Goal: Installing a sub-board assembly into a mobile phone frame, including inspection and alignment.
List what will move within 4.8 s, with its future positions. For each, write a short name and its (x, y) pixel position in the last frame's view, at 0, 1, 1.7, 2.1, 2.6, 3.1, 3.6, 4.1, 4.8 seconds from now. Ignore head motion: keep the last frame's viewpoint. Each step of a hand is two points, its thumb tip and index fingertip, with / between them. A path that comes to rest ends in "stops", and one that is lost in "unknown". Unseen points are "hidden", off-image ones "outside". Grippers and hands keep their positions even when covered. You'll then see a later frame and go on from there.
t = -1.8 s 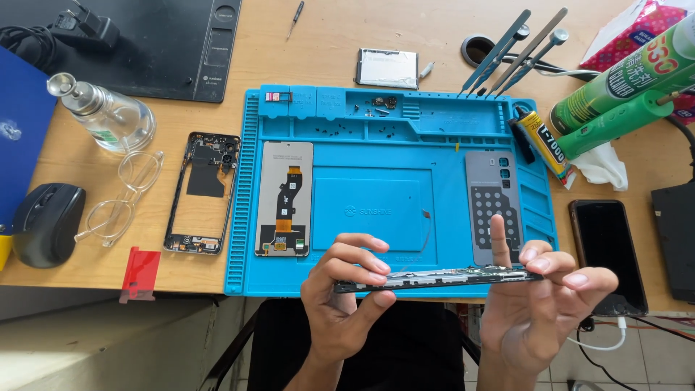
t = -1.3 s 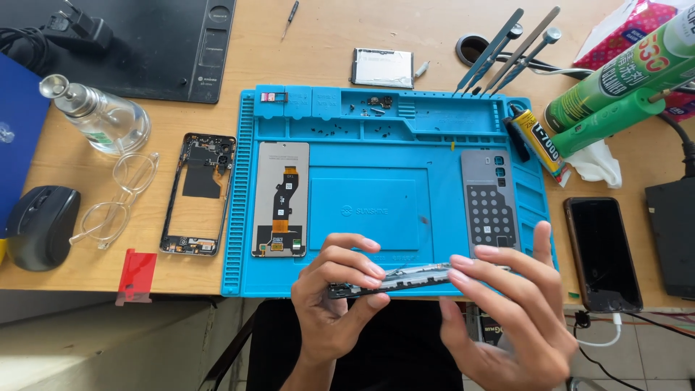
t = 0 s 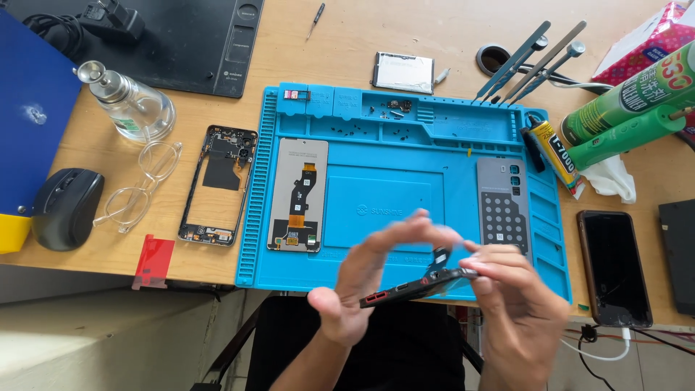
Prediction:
black phone assembly with OG Plus screen and orange flex cable: (418, 288) (430, 330) (436, 333) (438, 337) (441, 339) (448, 342) (463, 341) (457, 357) (439, 229)
left hand: (311, 299)/(428, 225) (371, 251)/(467, 258) (375, 271)/(475, 281) (381, 280)/(470, 273) (389, 279)/(488, 299) (410, 291)/(495, 306) (420, 308)/(472, 332) (408, 361)/(477, 295) (411, 243)/(389, 217)
right hand: (477, 276)/(472, 267) (477, 277)/(466, 258) (491, 298)/(470, 276) (474, 300)/(462, 289) (481, 299)/(465, 293) (464, 317)/(451, 311) (523, 357)/(443, 305) (483, 368)/(465, 348) (532, 237)/(520, 228)

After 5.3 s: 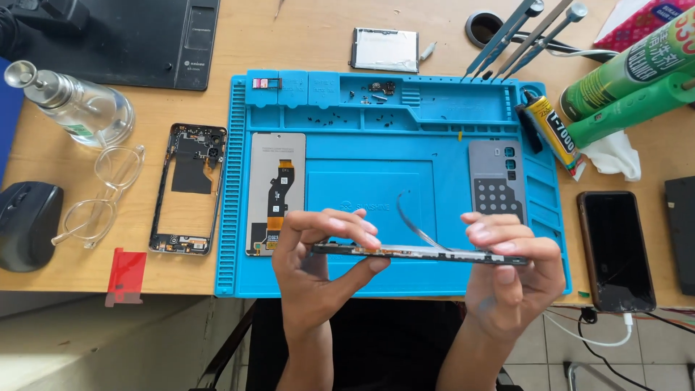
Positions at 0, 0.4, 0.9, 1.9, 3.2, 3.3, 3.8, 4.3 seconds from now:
black phone assembly with OG Plus screen and orange flex cable: (419, 253) (417, 274) (412, 272) (413, 296) (435, 293) (435, 295) (439, 279) (440, 274)
left hand: (385, 261)/(343, 230) (384, 288)/(337, 253) (388, 287)/(347, 261) (385, 302)/(334, 279) (378, 310)/(363, 294) (376, 312)/(362, 298) (366, 289)/(369, 274) (346, 279)/(367, 267)
right hand: (505, 264)/(499, 251) (498, 292)/(493, 276) (492, 276)/(485, 264) (505, 324)/(487, 293) (531, 294)/(517, 284) (531, 297)/(517, 287) (528, 287)/(517, 273) (528, 284)/(513, 271)

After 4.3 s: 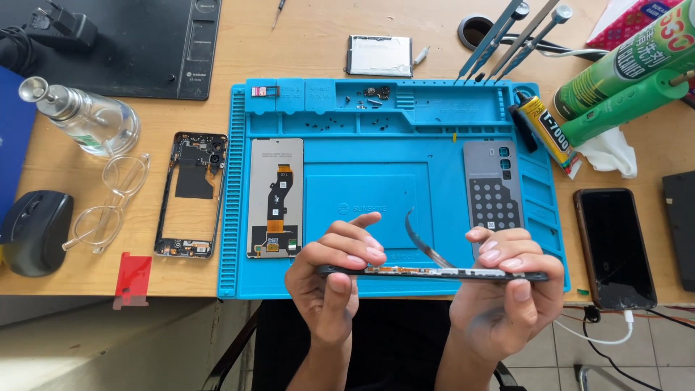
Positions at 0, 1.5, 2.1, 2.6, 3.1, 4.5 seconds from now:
black phone assembly with OG Plus screen and orange flex cable: (432, 273) (397, 256) (339, 268) (332, 263) (326, 262) (344, 297)
left hand: (340, 278)/(360, 267) (393, 345)/(359, 196) (297, 366)/(321, 227) (259, 347)/(313, 217) (251, 343)/(307, 215) (266, 239)/(378, 276)
right hand: (519, 282)/(505, 270) (501, 227)/(464, 220) (552, 228)/(544, 226) outside (469, 249)/(463, 240) (419, 299)/(444, 251)

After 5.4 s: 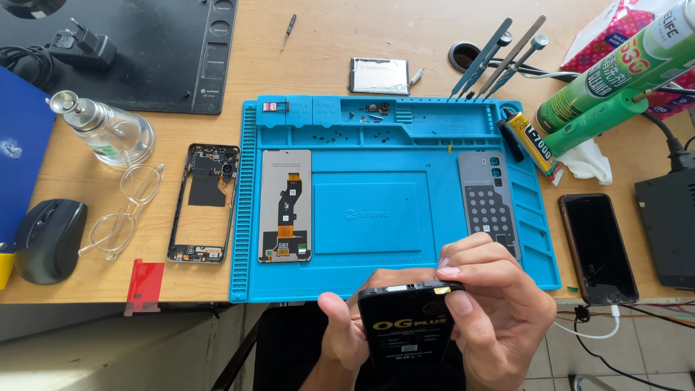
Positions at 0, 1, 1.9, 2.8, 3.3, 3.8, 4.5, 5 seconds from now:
black phone assembly with OG Plus screen and orange flex cable: (408, 331) (423, 331) (421, 322) (421, 319) (420, 319) (425, 323) (427, 328) (424, 330)
left hand: (318, 295)/(422, 328) (342, 293)/(422, 290) (339, 281)/(432, 272) (336, 282)/(421, 259) (335, 281)/(426, 255) (347, 281)/(435, 256) (350, 288)/(438, 269) (347, 289)/(433, 296)
right hand: (458, 290)/(443, 275) (432, 283)/(423, 277) (451, 268)/(413, 256) (454, 261)/(417, 255) (463, 263)/(413, 257) (421, 269)/(411, 252) (426, 273)/(420, 270) (426, 283)/(437, 242)

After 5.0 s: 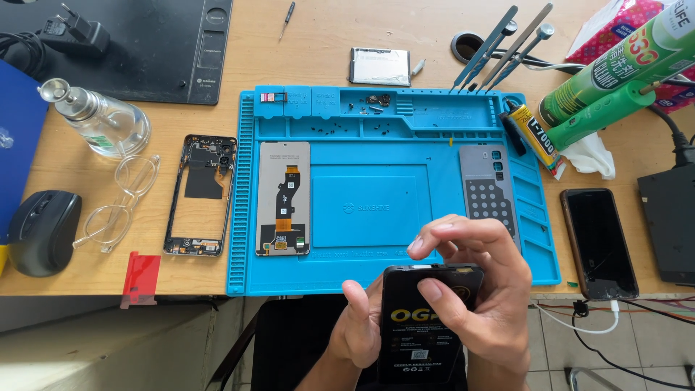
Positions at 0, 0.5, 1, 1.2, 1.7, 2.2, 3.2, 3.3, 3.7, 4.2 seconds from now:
black phone assembly with OG Plus screen and orange flex cable: (424, 326) (424, 325) (424, 327) (424, 328) (423, 326) (423, 327) (385, 266) (387, 267) (413, 280) (400, 278)
left hand: (346, 284)/(433, 291) (346, 285)/(438, 287) (352, 285)/(425, 298) (353, 288)/(431, 290) (359, 286)/(436, 272) (359, 287)/(436, 279) (307, 235)/(390, 201) (310, 239)/(390, 202) (328, 248)/(380, 239) (349, 240)/(388, 221)
right hand: (426, 278)/(438, 237) (423, 277)/(443, 233) (429, 277)/(423, 263) (427, 276)/(420, 265) (423, 268)/(416, 265) (415, 270)/(411, 265) (366, 330)/(398, 268) (370, 324)/(400, 267) (443, 301)/(412, 281) (452, 300)/(386, 277)

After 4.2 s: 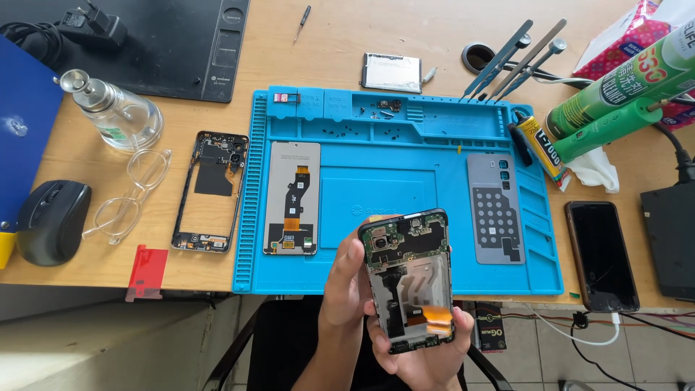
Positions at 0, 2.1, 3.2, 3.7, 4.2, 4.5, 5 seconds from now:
black phone assembly with OG Plus screen and orange flex cable: (407, 280) (410, 316) (408, 278) (358, 246) (337, 241) (341, 242) (373, 252)
left hand: (361, 240)/(399, 223) (335, 304)/(374, 246) (352, 239)/(415, 242) (297, 220)/(385, 195) (269, 226)/(342, 171) (274, 227)/(341, 174) (321, 215)/(407, 198)
right hand: (456, 304)/(390, 279) (388, 348)/(431, 332) (462, 299)/(426, 246) (425, 308)/(407, 287) (467, 296)/(478, 288) (471, 301)/(490, 290) (442, 287)/(461, 247)

